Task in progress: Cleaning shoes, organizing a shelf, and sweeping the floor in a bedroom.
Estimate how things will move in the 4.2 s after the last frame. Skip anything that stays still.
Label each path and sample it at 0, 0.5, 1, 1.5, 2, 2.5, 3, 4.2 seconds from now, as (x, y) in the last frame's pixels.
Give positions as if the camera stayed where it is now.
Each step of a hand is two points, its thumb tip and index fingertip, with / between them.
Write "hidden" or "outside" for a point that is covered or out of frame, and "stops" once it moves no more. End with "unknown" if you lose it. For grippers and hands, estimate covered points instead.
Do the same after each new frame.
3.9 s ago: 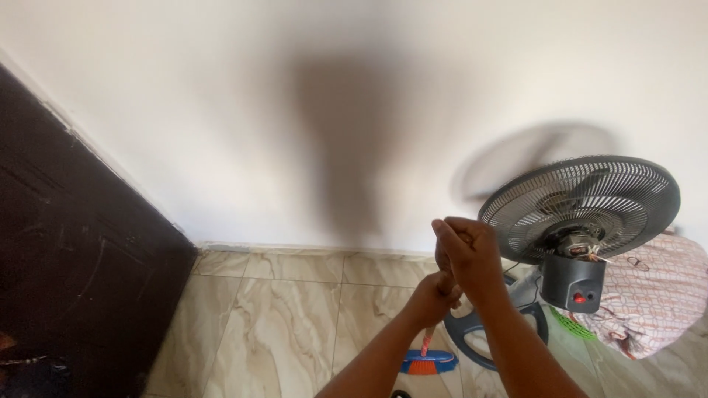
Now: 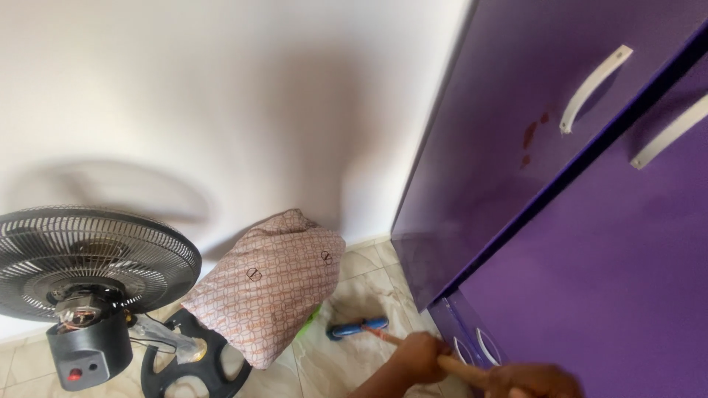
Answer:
blue broom with wooden handle: (394, 339) (393, 305) (399, 339) (411, 368) outside (366, 374) outside outside
left hand: (445, 370)/(445, 365) (425, 342)/(414, 338) (433, 373)/(425, 369) outside/(473, 392) outside outside/(408, 382) outside outside
right hand: (517, 385)/outside (408, 376)/(411, 378) outside outside outside outside outside outside

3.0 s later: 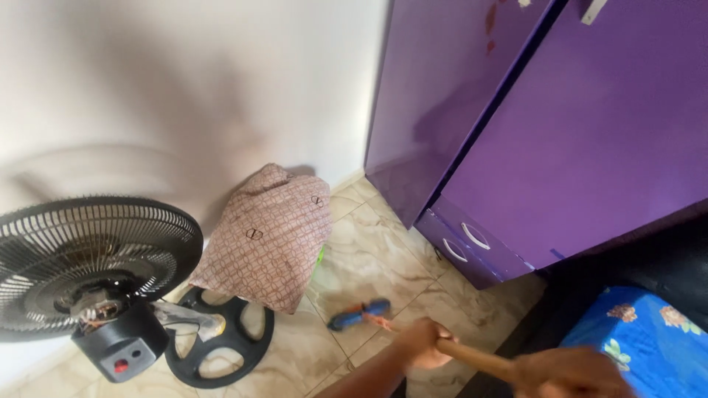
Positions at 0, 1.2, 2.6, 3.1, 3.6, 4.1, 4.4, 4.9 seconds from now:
blue broom with wooden handle: (398, 328) (511, 331) (560, 322) (543, 326) (568, 326) (546, 379) (552, 380) (522, 364)
left hand: (458, 345)/(451, 350) (537, 379)/(531, 374) (552, 369)/(553, 362) (545, 371)/(531, 366) (625, 382)/(593, 375) outside outside outside
right hand: (544, 391)/(534, 393) outside (544, 378)/(549, 380) outside outside outside outside outside

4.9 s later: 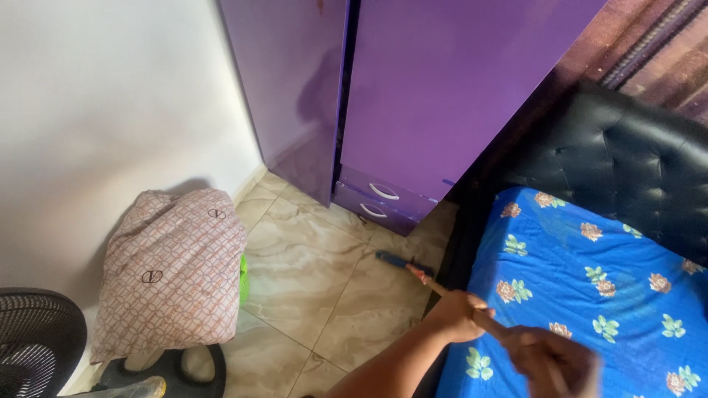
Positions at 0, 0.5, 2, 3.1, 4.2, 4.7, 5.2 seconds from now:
blue broom with wooden handle: (440, 290) (440, 315) outside outside outside outside outside
left hand: (491, 312)/(477, 321) (530, 340)/(509, 348) outside outside outside outside outside
right hand: (530, 340)/(516, 334) (627, 364)/outside outside outside outside unknown

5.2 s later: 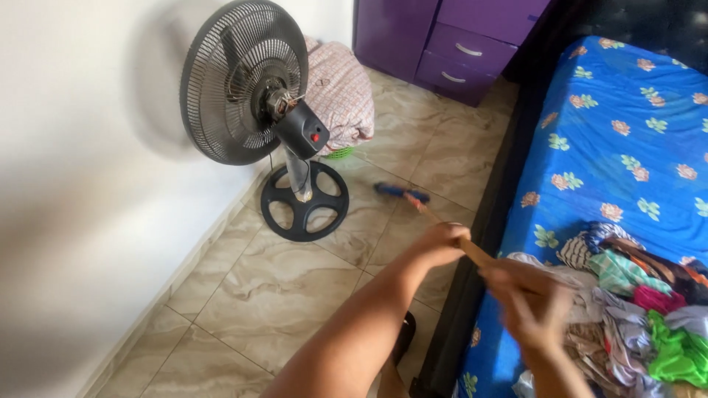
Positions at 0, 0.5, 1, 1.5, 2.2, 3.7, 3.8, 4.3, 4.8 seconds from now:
blue broom with wooden handle: (434, 218) (436, 281) (470, 275) (458, 312) (470, 336) outside outside outside outside
left hand: (468, 248)/(465, 246) (494, 307)/(474, 314) (539, 307)/(517, 303) (497, 321)/(487, 325) (526, 337)/(503, 334) (454, 387)/(446, 388) (453, 389)/(441, 391) (464, 388)/(456, 377) (398, 391)/(392, 388)
right hand: (501, 271)/(493, 268) (543, 345)/(532, 366) (550, 354)/(536, 349) (534, 378)/(521, 395) outside outside outside outside outside

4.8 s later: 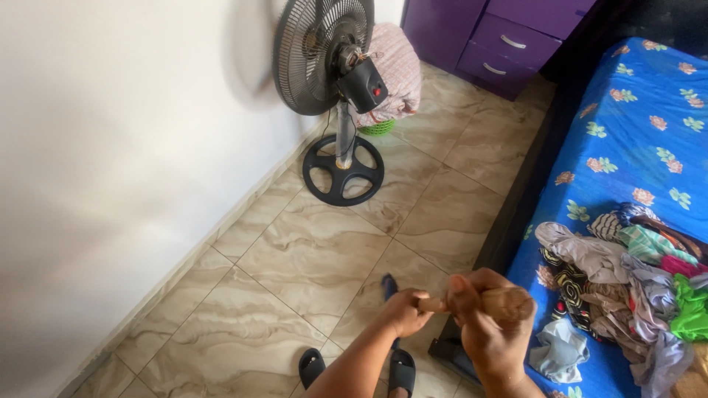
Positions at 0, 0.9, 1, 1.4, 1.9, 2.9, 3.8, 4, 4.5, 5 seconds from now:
blue broom with wooden handle: (427, 304) (444, 266) (436, 254) (409, 244) (424, 282) (381, 247) (276, 213) (259, 230) (278, 289) (292, 240)
left hand: (434, 310)/(427, 310) (459, 274)/(458, 257) (440, 264)/(445, 250) (419, 248)/(420, 246) (435, 296)/(440, 285) (403, 257)/(401, 255) (307, 238)/(304, 238) (298, 244)/(294, 251) (333, 286)/(332, 287) (327, 256)/(323, 252)
right hand: (458, 282)/(455, 299) (453, 247)/(455, 258) (456, 229)/(454, 245) (482, 208)/(483, 236) (452, 233)/(451, 250) (369, 288)/(381, 294) (269, 287)/(280, 285) (267, 299)/(288, 299) (383, 294)/(376, 292) (343, 301)/(358, 311)

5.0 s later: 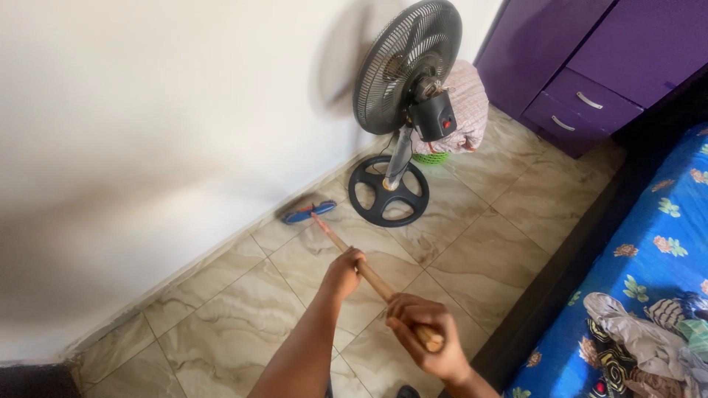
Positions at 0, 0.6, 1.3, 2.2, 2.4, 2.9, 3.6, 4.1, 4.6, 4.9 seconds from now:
blue broom with wooden handle: (342, 245) (384, 312) (386, 292) (476, 296) (489, 338) (530, 270) (519, 335) (486, 358) (478, 272) (463, 318)
left hand: (366, 267)/(363, 263) (437, 321)/(427, 326) (430, 298)/(416, 308) (513, 319)/(499, 320) (552, 363)/(533, 364) (553, 311)/(539, 300) (518, 357)/(507, 348) (518, 379)/(501, 378) (500, 305)/(483, 298) (507, 339)/(487, 343)
right hand: (392, 321)/(406, 335) (536, 346)/(535, 340) (489, 345)/(482, 343) (550, 357)/(544, 355) (644, 393)/(624, 394) (554, 338)/(558, 344) (553, 378)/(552, 375) outside (516, 344)/(516, 340) (566, 376)/(553, 383)

